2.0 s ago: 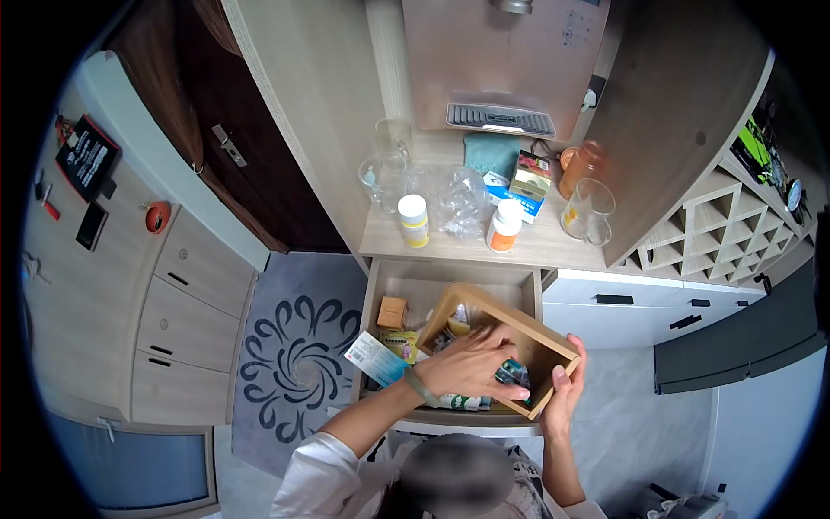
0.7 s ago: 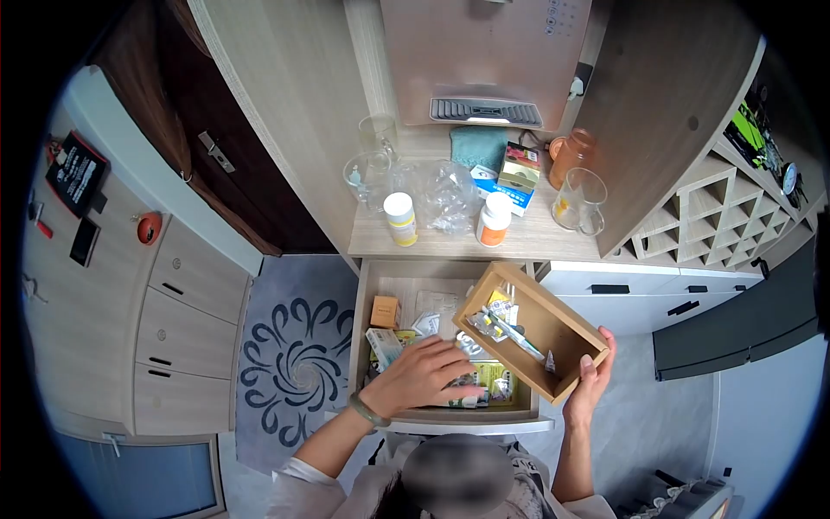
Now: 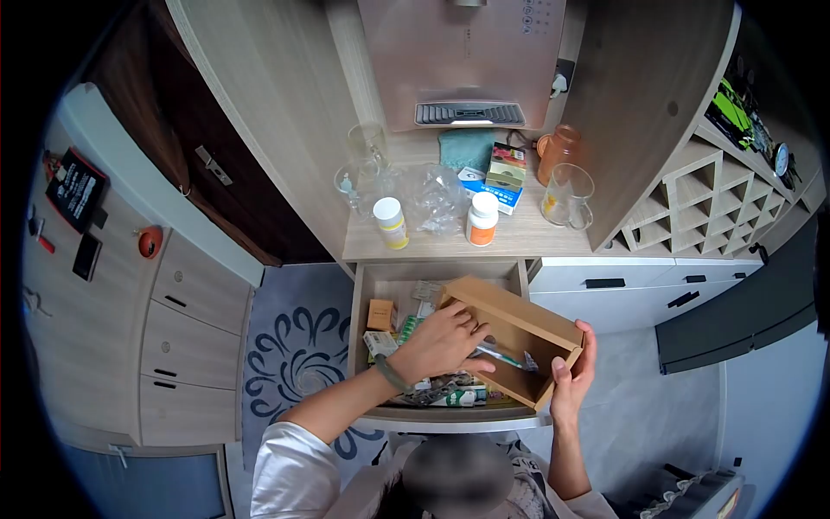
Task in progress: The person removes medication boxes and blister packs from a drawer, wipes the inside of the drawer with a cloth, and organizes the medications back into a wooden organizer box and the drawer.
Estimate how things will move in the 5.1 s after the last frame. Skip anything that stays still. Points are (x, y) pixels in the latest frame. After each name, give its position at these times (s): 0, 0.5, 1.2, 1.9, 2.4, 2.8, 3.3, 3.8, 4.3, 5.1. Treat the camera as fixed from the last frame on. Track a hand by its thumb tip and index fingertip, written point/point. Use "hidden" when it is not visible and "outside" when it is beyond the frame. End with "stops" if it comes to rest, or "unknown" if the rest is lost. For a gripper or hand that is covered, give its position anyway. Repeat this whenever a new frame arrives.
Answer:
wooden organizer box: (511, 341) (528, 327) (516, 336) (525, 328) (499, 333) (524, 332) (514, 342) (515, 337) (524, 345) (652, 370)
thermometer in clear case: (503, 357) (488, 378) hidden hidden hidden hidden hidden hidden hidden (475, 379)
white printed sachet: hidden (494, 321) (479, 324) (452, 359) hidden hidden hidden hidden hidden hidden
small white tube with dark cap: hidden hidden hidden (489, 316) (462, 318) (484, 319) hidden hidden hidden (412, 315)
left hand: (487, 376)/(477, 329) (448, 378)/(461, 362) (470, 363)/(481, 328) (461, 358)/(475, 345) (515, 363)/(504, 351) (472, 315)/(474, 304) (474, 335)/(470, 333) (487, 333)/(478, 322) (499, 343)/(492, 336) (435, 313)/(426, 310)
right hand: (555, 356)/(580, 323) (576, 350)/(598, 322) (564, 364)/(591, 323) (579, 353)/(598, 324) (551, 362)/(577, 327) (566, 361)/(589, 334) (550, 363)/(581, 332) (552, 364)/(587, 333) (568, 372)/(592, 343) (622, 408)/(649, 386)

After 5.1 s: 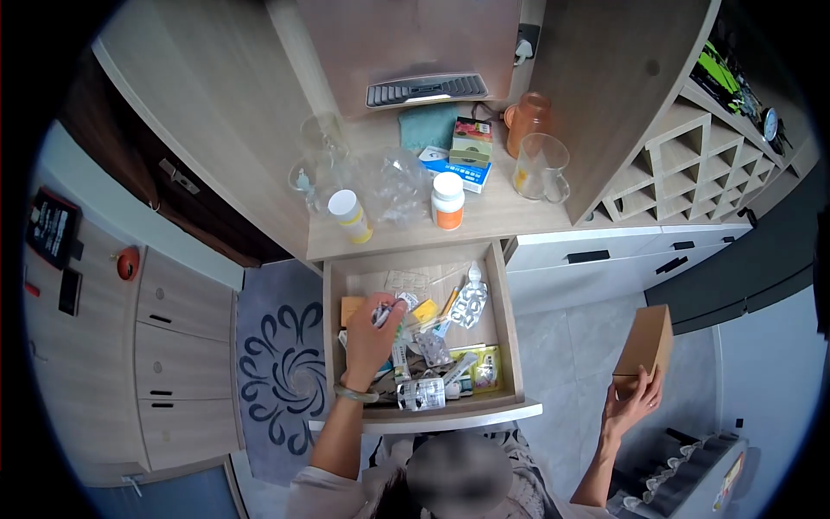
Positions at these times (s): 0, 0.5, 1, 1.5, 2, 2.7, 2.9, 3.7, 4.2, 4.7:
wooden organizer box: (645, 348) (629, 355) (627, 358) (601, 332) (595, 320) (596, 309) (596, 307) (580, 322) (586, 331) (552, 319)
small yellow packet: (424, 311) (424, 311) (424, 311) (424, 311) (424, 311) (424, 311) (424, 311) (424, 311) (382, 359) (323, 424)
small white tube with dark cap: (381, 313) (373, 315) (383, 320) (394, 330) hidden hidden hidden hidden hidden hidden
left hand: (406, 309)/(396, 305) (393, 305)/(385, 307) (403, 314)/(395, 313) (402, 324)/(402, 319) (429, 345)/(425, 331) (426, 287)/(432, 284) (372, 354)/(387, 355) (376, 403)/(375, 400) (423, 319)/(420, 311) (332, 417)/(335, 411)
right hand: (616, 388)/(642, 366) (609, 397)/(628, 377) (612, 389)/(640, 374) (655, 367)/(645, 348) (646, 352)/(634, 336) unknown

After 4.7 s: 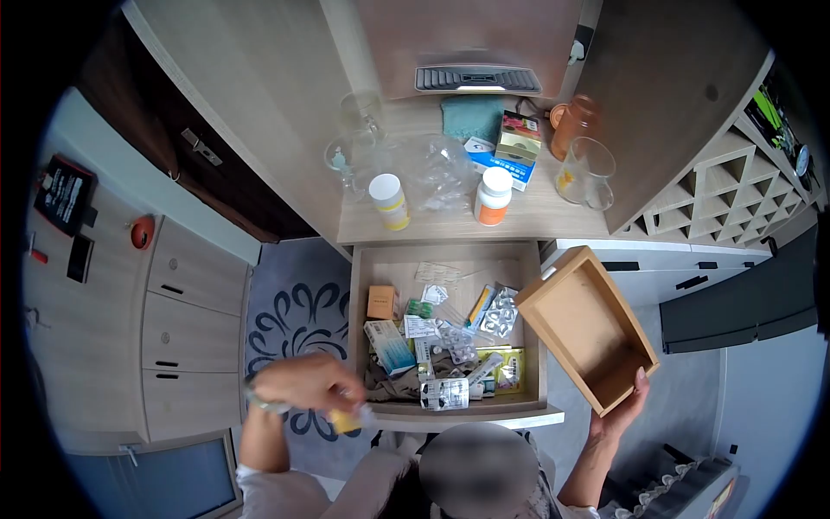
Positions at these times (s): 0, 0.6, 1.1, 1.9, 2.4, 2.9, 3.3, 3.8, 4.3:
wooden organizer box: (587, 330) (460, 340) (453, 326) (453, 326) (453, 326) (453, 326) (459, 314) (462, 307) (495, 324)
small yellow packet: (345, 419) (355, 390) (450, 346) (463, 330) (460, 331) (462, 342) (499, 298) (519, 303) (460, 316)
left hand: (356, 413)/(358, 406) (355, 392)/(352, 344) (433, 372)/(423, 317) (444, 359)/(403, 300) (462, 357)/(441, 304) (450, 346)/(444, 335) (419, 297)/(410, 282) (409, 308)/(403, 294) (430, 337)/(414, 315)
right hand: (645, 371)/(632, 350) (514, 347)/(533, 320) (455, 365)/(453, 351) (473, 341)/(479, 333) (467, 343)/(471, 332) (469, 342)/(472, 337) (519, 306)/(520, 301) (540, 306)/(541, 305) (476, 316)/(471, 311)

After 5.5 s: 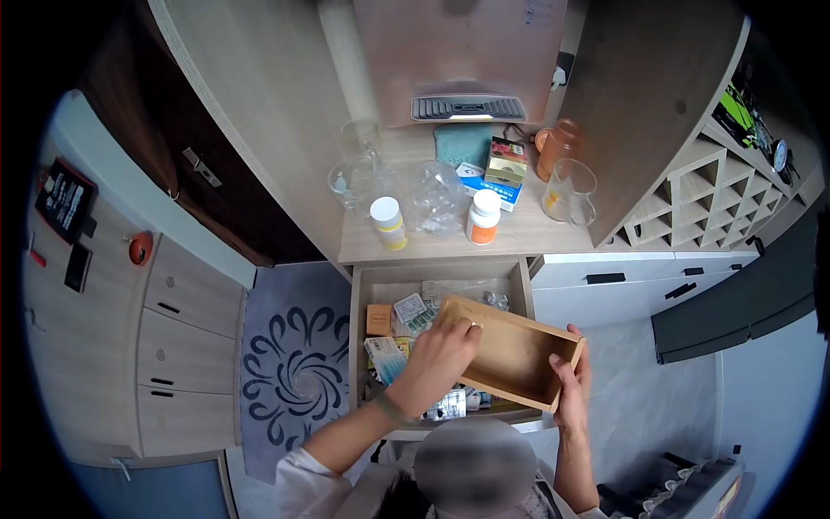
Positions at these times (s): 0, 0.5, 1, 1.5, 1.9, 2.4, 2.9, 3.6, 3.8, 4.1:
wooden organizer box: (510, 354) (530, 351) (599, 338) (587, 337) (539, 350) (518, 362) (549, 347) stops
teal and white medicine box: (385, 359) (385, 359) (385, 359) (403, 339) (498, 342) (542, 362) (545, 352) stops
blister pack of green capsules: (449, 405) (449, 405) (449, 405) (449, 405) (449, 405) (449, 405) (447, 400) (436, 370) (435, 370) (444, 366)
left hand: (463, 346)/(474, 331) (489, 335)/(489, 330) (433, 342)/(447, 332) (396, 347)/(393, 301) (483, 341)/(471, 313) (526, 369)/(511, 346) (441, 404)/(441, 385) (415, 390)/(432, 382) (422, 390)/(439, 382) (429, 389)/(453, 376)
right hand: (555, 359)/(570, 327) (575, 357)/(595, 333) (645, 364)/(649, 350) (632, 361)/(633, 347) (583, 356)/(587, 343) (573, 363)/(575, 349) (606, 358)/(594, 351) (605, 361)/(592, 352) stops

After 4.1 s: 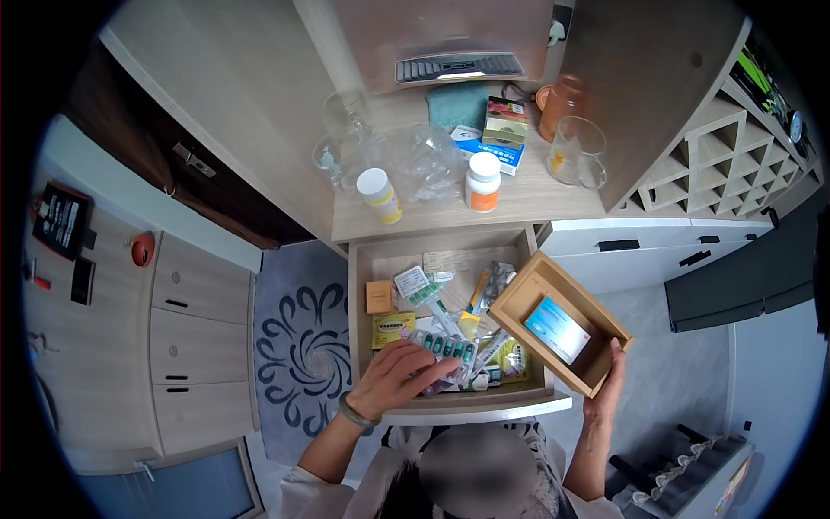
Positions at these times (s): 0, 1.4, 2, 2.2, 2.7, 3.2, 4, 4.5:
wooden organizer box: (562, 323) (539, 328) (539, 328) (540, 328) (542, 327) (541, 327) (542, 328) (563, 323)
teal and white medicine box: (556, 330) (568, 345) (555, 322) (565, 347) (579, 339) (574, 331) (570, 330) (567, 330)
blister pack of green capsules: (442, 353) (566, 345) (562, 352) (554, 325) (565, 341) (571, 345) (572, 350) (577, 345)
left hand: (429, 374)/(454, 362) (565, 330)/(549, 307) (546, 353)/(521, 348) (536, 330)/(516, 326) (558, 339)/(543, 305) (557, 342)/(547, 319) (556, 341)/(562, 314) (501, 342)/(501, 328)
right hand: (618, 343)/(606, 333) (600, 334)/(600, 318) (599, 335)/(599, 318) (601, 335)/(600, 319) (607, 332)/(594, 321) (604, 333)/(594, 324) (607, 335)/(597, 324) (627, 334)/(611, 323)

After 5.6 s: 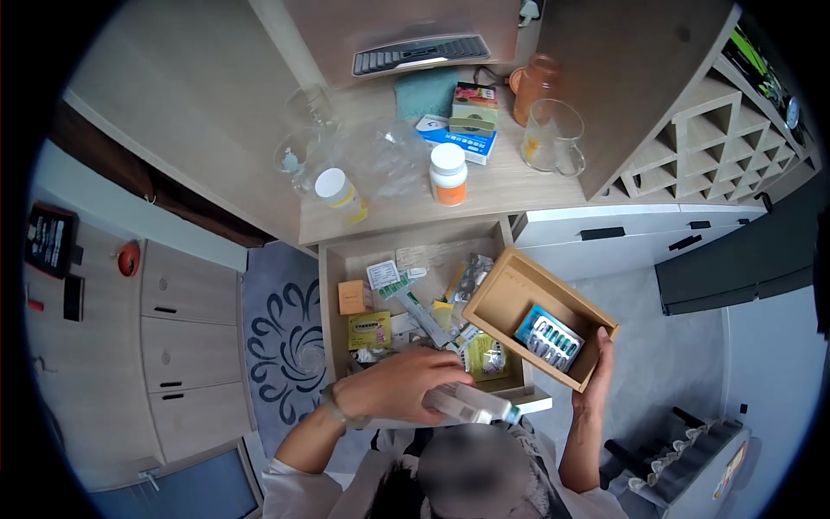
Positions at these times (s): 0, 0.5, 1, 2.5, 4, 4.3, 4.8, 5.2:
long white medicine box: (469, 404) (572, 324) (558, 307) (559, 306) (569, 306) (567, 303) hidden hidden
yellow and white medicine box: hidden hidden hidden hidden (373, 330) (419, 305) (540, 288) (537, 293)
left hand: (441, 417)/(468, 383) (536, 321)/(553, 304) (530, 302)/(545, 286) (411, 397)/(412, 382) (377, 351)/(381, 311) (431, 311)/(397, 234) (517, 258)/(488, 231) (503, 265)/(500, 262)

